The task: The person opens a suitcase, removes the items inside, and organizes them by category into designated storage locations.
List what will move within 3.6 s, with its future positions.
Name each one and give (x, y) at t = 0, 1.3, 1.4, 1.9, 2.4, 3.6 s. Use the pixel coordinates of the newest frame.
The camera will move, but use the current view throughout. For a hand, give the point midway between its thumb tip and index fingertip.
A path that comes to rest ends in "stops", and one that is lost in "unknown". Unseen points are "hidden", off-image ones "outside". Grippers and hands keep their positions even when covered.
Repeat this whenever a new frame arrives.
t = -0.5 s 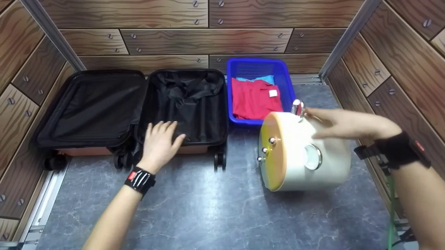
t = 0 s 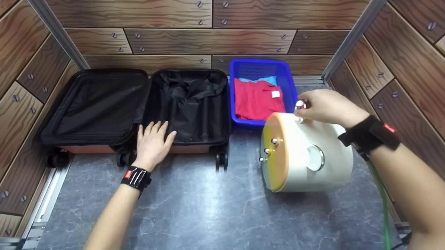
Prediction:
white cosmetic organizer with colorful drawers: (306, 151) (331, 151) (332, 150) (335, 149) (338, 146) hidden
right hand: (301, 114) (331, 112) (333, 111) (336, 108) (346, 108) unknown

